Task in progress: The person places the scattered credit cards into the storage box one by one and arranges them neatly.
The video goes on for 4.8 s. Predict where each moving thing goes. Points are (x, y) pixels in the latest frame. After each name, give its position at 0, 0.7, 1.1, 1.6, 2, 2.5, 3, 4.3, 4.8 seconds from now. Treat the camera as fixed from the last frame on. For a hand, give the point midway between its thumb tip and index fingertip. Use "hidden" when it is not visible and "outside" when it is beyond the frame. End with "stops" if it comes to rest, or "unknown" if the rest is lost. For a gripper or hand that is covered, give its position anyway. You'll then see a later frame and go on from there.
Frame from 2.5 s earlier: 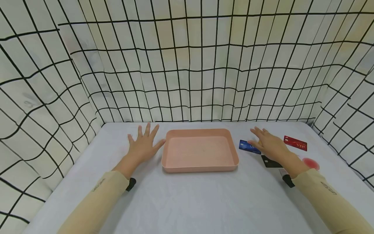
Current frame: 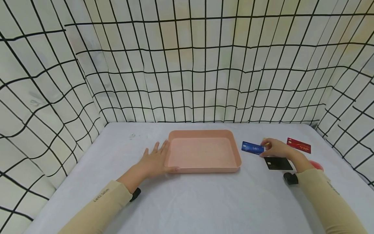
blue VIP card: (252, 148) (253, 148) (253, 146) (254, 148) (254, 146) (255, 141) (250, 140) (226, 141) (218, 141)
right hand: (252, 150) (254, 151) (255, 148) (256, 146) (256, 143) (258, 139) (254, 138) (229, 138) (221, 138)

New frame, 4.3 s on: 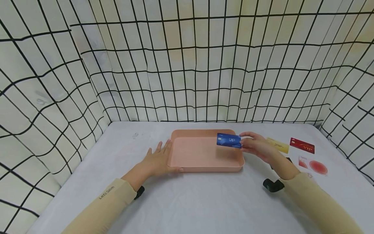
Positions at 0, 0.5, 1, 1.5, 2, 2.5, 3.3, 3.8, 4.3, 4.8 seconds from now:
blue VIP card: (229, 140) (221, 140) (211, 141) (205, 139) (195, 143) (189, 145) (187, 143) stops
right hand: (232, 138) (224, 138) (215, 139) (208, 137) (198, 141) (193, 143) (190, 141) (188, 139) (187, 142) (186, 142)

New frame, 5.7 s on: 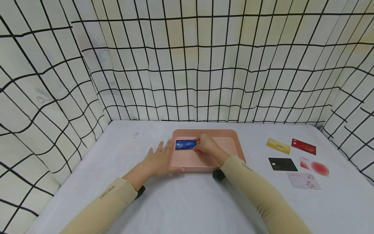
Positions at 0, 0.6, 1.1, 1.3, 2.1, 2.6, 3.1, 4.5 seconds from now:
right hand: (187, 145) (187, 144) (187, 143) (187, 142) (192, 139) (203, 140) (214, 140) (255, 131)

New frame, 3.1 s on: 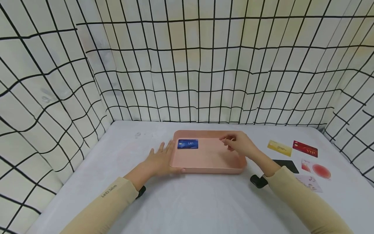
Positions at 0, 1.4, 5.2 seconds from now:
right hand: (215, 141) (256, 133) (284, 143)

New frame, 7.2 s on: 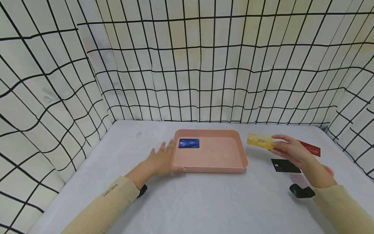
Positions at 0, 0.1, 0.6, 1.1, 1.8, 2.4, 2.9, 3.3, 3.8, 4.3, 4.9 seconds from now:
yellow VIP card: (260, 141) (258, 141) (250, 140) (242, 139) (232, 139) (222, 139) (214, 141) (209, 143) (204, 145) (198, 149) (192, 151)
right hand: (262, 139) (260, 139) (252, 137) (245, 137) (235, 138) (226, 137) (218, 139) (213, 140) (207, 142) (201, 145) (195, 145)

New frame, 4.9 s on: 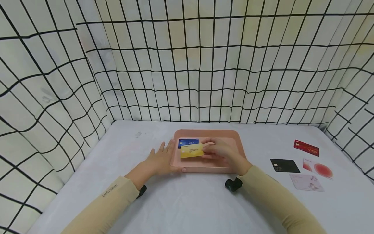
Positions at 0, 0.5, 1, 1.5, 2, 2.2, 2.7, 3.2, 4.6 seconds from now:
right hand: (195, 145) (193, 147) (191, 148) (190, 147) (189, 149) (189, 149) (188, 151) (188, 152) (188, 155)

